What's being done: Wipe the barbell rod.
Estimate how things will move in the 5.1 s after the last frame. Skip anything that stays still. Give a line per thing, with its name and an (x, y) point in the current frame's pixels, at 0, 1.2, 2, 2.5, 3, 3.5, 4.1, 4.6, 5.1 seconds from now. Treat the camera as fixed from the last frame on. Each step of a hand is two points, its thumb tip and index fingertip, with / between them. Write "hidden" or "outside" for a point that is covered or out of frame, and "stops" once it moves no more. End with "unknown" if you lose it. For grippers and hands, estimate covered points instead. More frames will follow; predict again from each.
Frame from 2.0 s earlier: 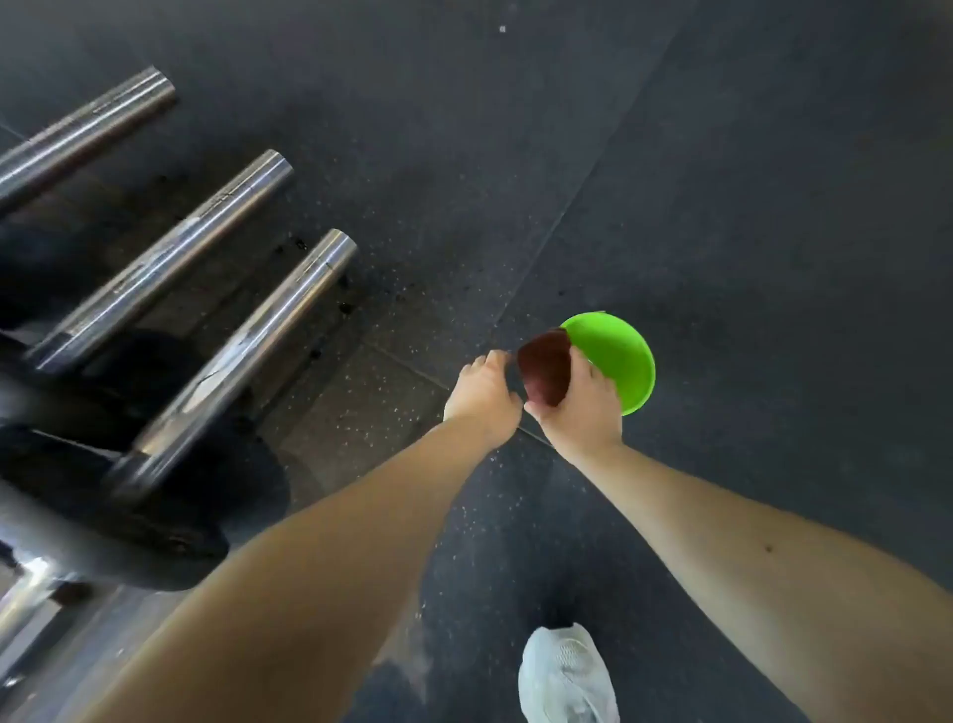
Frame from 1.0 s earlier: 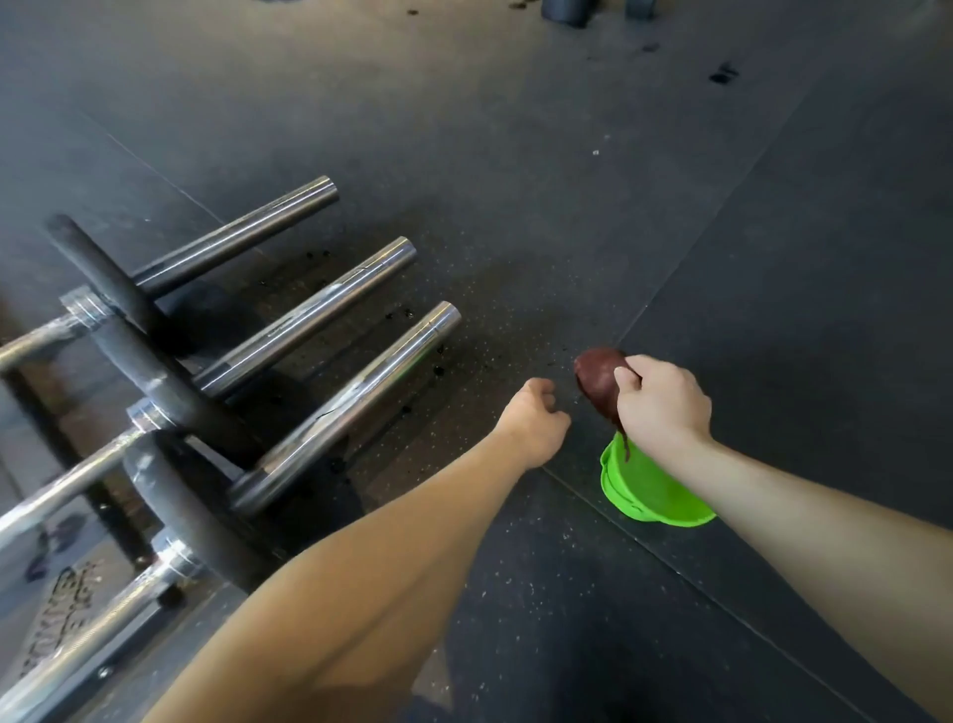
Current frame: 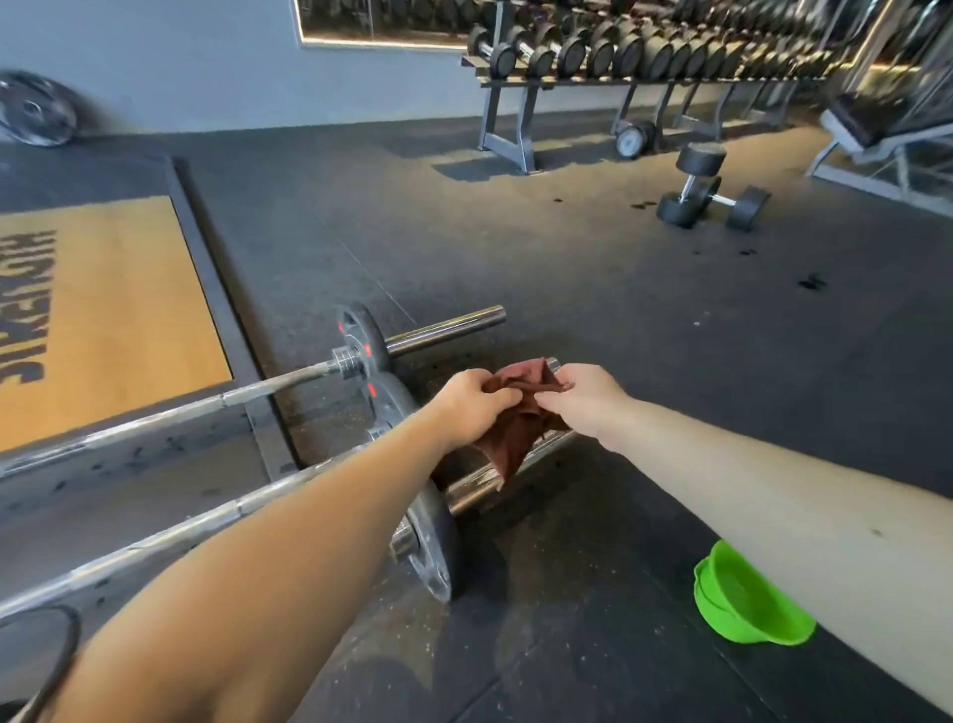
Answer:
reddish-brown towel: (518, 414) (337, 370) (401, 346) (412, 316) (400, 312) (390, 329) (399, 338) stops
chrome barbell rod: (253, 392) (253, 392) (253, 392) (253, 392) (243, 448) (254, 449) (269, 450) (302, 433) (301, 421)
left hand: (519, 390)/(511, 396) (320, 369)/(317, 373) (388, 355)/(389, 353) (353, 343)/(359, 345) (335, 359)/(330, 347) (356, 366)/(338, 347) stops
right hand: (533, 394)/(537, 399) (327, 344)/(323, 340) (399, 321)/(392, 330) (409, 305)/(414, 291) (395, 320)/(398, 300) (389, 343)/(389, 327) (415, 351)/(404, 340) (407, 343)/(396, 338) (394, 346)/(386, 342)

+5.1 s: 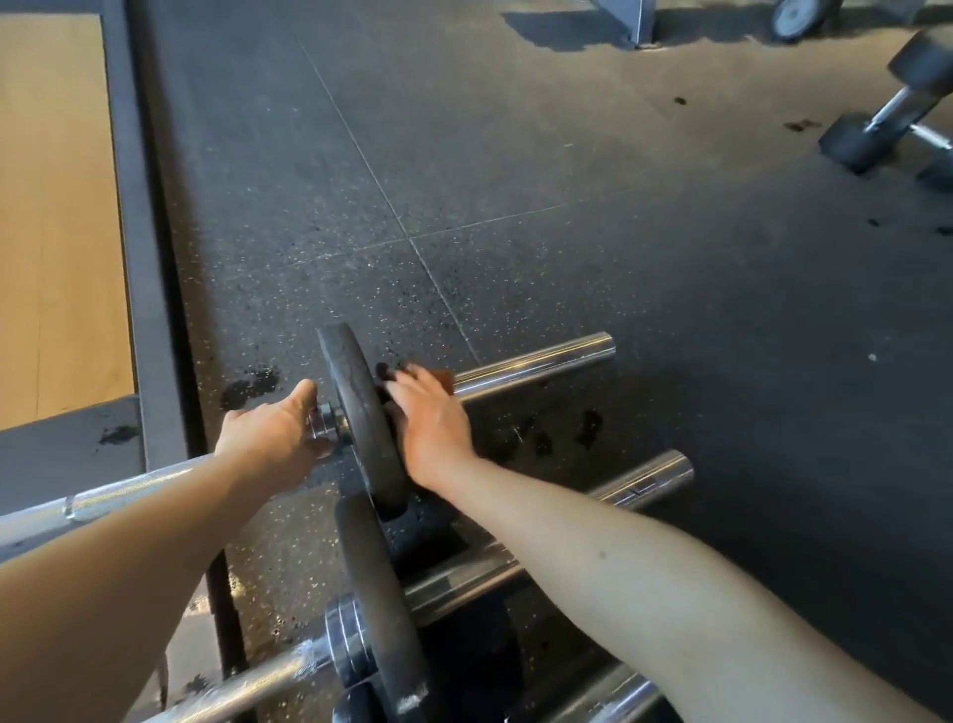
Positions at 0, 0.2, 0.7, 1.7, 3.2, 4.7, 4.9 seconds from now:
reddish-brown towel: (414, 382) (473, 373) (437, 376) (575, 328) (460, 359) (423, 374) (455, 366)
chrome barbell rod: (261, 447) (265, 445) (267, 440) (261, 434) (184, 459) (185, 462) (202, 455)
left hand: (334, 430)/(313, 402) (334, 428)/(313, 403) (326, 425)/(308, 401) (328, 410)/(306, 401) (366, 324)/(366, 279) (307, 421)/(289, 393) (331, 429)/(303, 400)
right hand: (405, 403)/(392, 388) (489, 373)/(478, 354) (412, 403)/(405, 372) (558, 334)/(561, 312) (497, 305)/(502, 287) (404, 410)/(388, 368) (465, 381)/(455, 345)

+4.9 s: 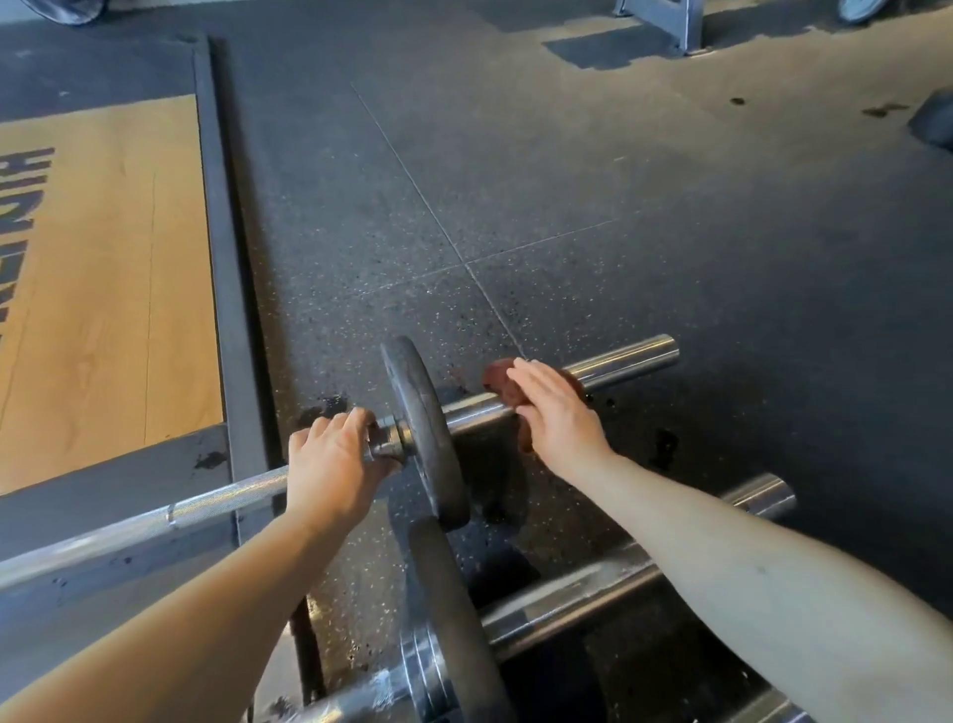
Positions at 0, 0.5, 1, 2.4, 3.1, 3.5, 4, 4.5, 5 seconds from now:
reddish-brown towel: (518, 388) (468, 392) (519, 352) (468, 299) (576, 276) (449, 341) (545, 335) (525, 371) (470, 380)
chrome barbell rod: (283, 480) (298, 464) (294, 438) (285, 376) (283, 392) (294, 406) (291, 434) (300, 459) (296, 449)
black weight plate with red labels: (424, 431) (417, 423) (412, 401) (387, 346) (394, 361) (400, 377) (411, 403) (422, 425) (417, 412)
left hand: (399, 454)/(372, 426) (392, 432)/(370, 417) (383, 401)/(367, 385) (354, 324)/(343, 330) (358, 351)/(346, 345) (372, 372)/(354, 361) (370, 416)/(357, 392) (380, 452)/(370, 422) (376, 429)/(367, 396)
right hand: (529, 403)/(517, 366) (468, 427)/(446, 381) (496, 370)/(498, 331) (465, 337)/(452, 289) (587, 300)/(582, 261) (459, 371)/(431, 334) (545, 362)/(528, 319) (567, 386)/(539, 350) (459, 420)/(433, 378)

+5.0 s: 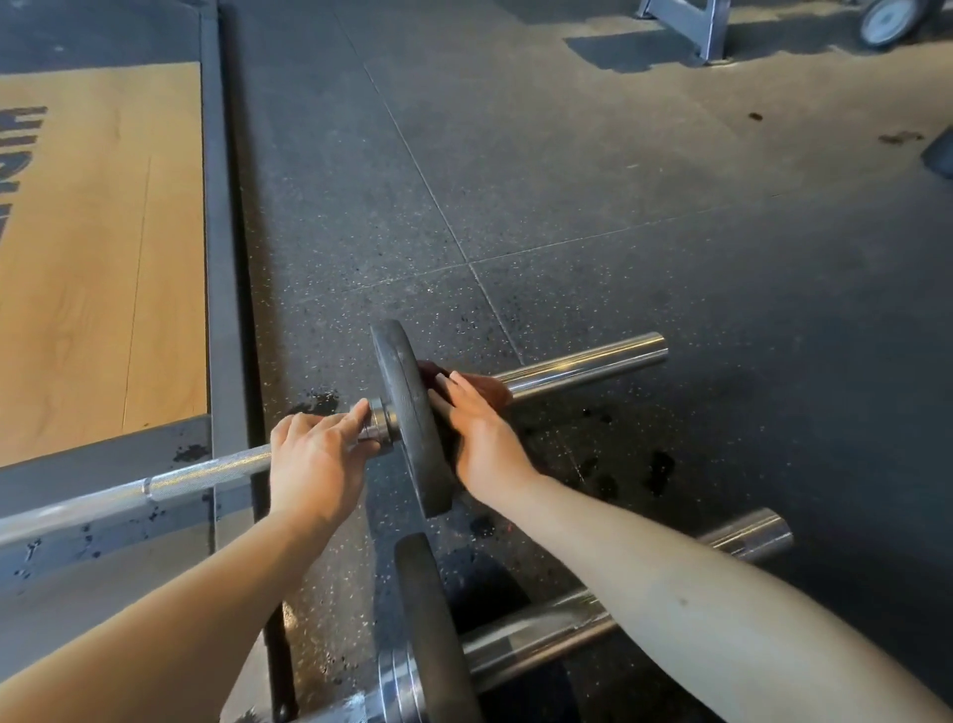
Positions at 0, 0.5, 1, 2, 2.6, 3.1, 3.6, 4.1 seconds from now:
reddish-brown towel: (469, 391) (526, 347) (573, 349) hidden hidden (447, 367) (389, 520) (435, 488)
chrome barbell rod: (283, 455) (276, 430) (273, 449) (233, 466) (223, 458) (190, 476) (13, 648) (110, 538)
black weight plate with red labels: (411, 417) (403, 392) (411, 411) (403, 418) (401, 409) (394, 431) (385, 454) (385, 454)
left hand: (368, 435)/(360, 400) (364, 394)/(354, 364) (371, 421)/(357, 384) (285, 447)/(301, 437) (273, 442)/(288, 440) (256, 452)/(268, 402) (10, 572)/(38, 546) (150, 502)/(169, 466)
right hand: (455, 431)/(431, 385) (507, 392)/(500, 343) (558, 367)/(554, 340) (388, 409)/(411, 395) (383, 387)/(411, 367) (380, 379)/(450, 351) (366, 443)/(369, 449) (355, 456)/(404, 438)

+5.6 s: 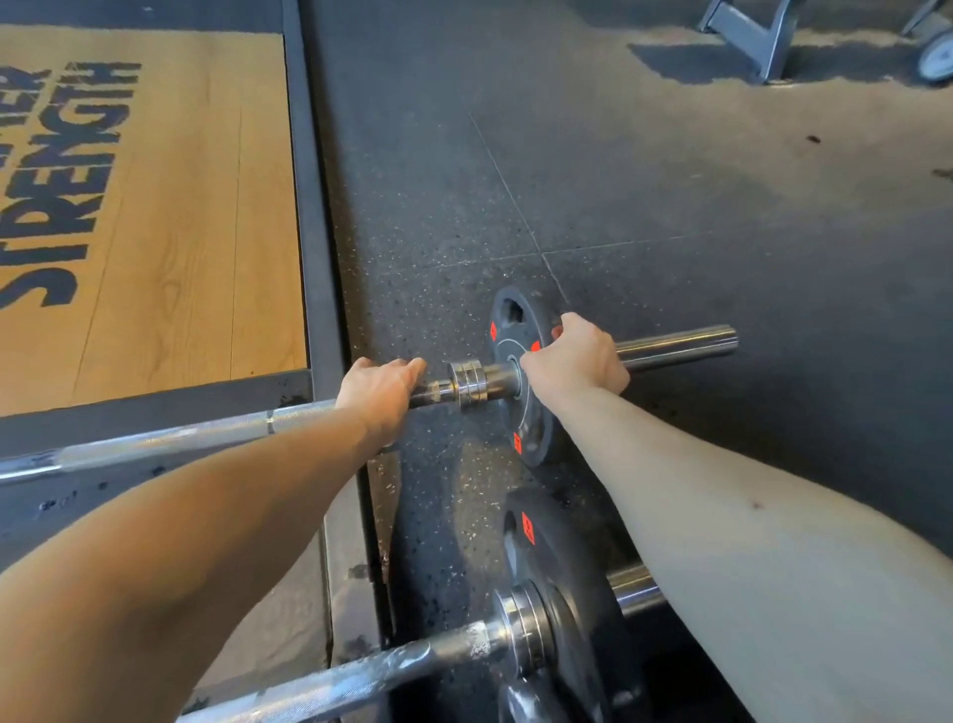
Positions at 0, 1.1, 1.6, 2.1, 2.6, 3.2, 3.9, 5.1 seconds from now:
reddish-brown towel: (557, 334) (628, 330) (489, 392) (488, 391) (493, 380) (486, 342) (484, 375) (499, 365)
chrome barbell rod: (350, 407) (353, 428) (345, 435) (349, 436) (348, 428) (341, 379) (341, 378) (341, 388)
black weight plate with red labels: (527, 376) (556, 397) (556, 397) (556, 397) (555, 374) (534, 335) (532, 333) (536, 342)
left hand: (399, 402)/(418, 383) (422, 424)/(421, 386) (419, 420)/(422, 398) (417, 426)/(425, 402) (419, 416)/(422, 392) (406, 369)/(406, 348) (415, 361)/(409, 349) (416, 372)/(413, 362)
right hand: (526, 352)/(550, 337) (594, 352)/(611, 319) (515, 406)/(503, 383) (496, 389)/(500, 393) (499, 400)/(501, 373) (476, 373)/(505, 340) (492, 369)/(506, 355) (509, 374)/(509, 368)

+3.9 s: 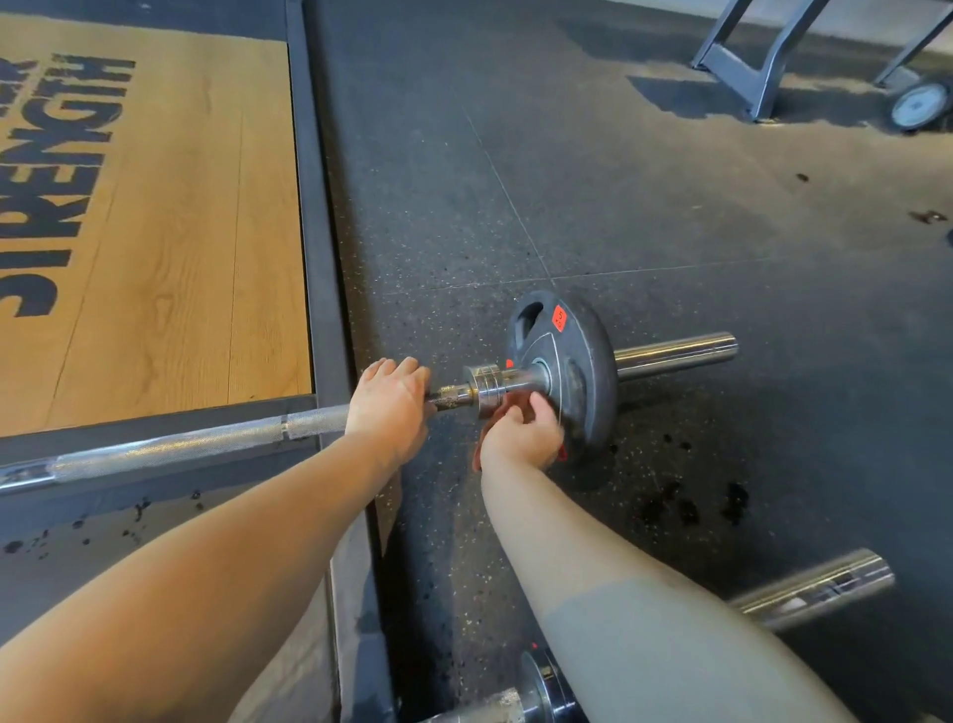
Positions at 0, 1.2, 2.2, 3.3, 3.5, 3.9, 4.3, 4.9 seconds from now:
reddish-brown towel: (506, 414) (524, 405) (497, 425) (478, 472) (484, 408) (465, 442) (486, 429) (490, 455)
chrome barbell rod: (354, 414) (355, 425) (360, 478) (349, 458) (349, 452) (349, 487) (352, 483) (347, 465)
black weight plate with red labels: (560, 373) (565, 384) (588, 444) (574, 424) (573, 412) (578, 426) (582, 446) (574, 434)
left hand: (433, 397)/(427, 384) (436, 410)/(432, 399) (417, 476)/(411, 448) (395, 450)/(388, 434) (397, 445)/(390, 428) (396, 480)/(400, 457) (399, 476)/(397, 451) (397, 457)/(393, 437)
right hand: (516, 409)/(529, 394) (535, 415)/(533, 407) (505, 430)/(505, 412) (486, 458)/(499, 459) (496, 405)/(494, 402) (454, 438)/(476, 438) (486, 443)/(480, 431) (473, 474)/(481, 462)

